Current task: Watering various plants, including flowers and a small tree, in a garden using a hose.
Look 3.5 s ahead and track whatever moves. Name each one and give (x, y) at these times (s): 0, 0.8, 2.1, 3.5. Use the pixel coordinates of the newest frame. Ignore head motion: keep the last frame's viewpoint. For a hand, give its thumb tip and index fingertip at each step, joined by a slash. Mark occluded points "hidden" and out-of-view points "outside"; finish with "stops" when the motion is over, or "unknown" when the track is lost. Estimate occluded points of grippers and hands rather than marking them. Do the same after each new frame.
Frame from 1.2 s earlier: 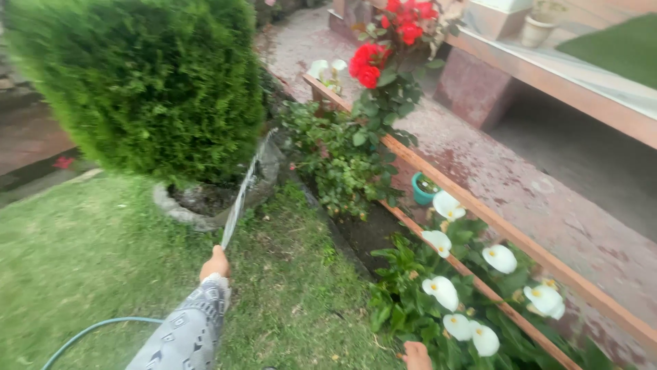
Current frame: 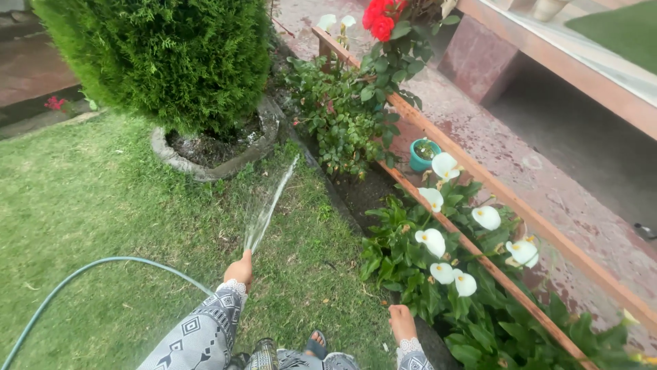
blue-green garden hose: (103, 261) (66, 297) outside outside
left hand: (247, 247)/(252, 270) (265, 307)/(258, 323) (122, 336)/(146, 353) (147, 318)/(175, 332)
right hand: (392, 305)/(392, 308) outside outside (393, 364)/(397, 362)

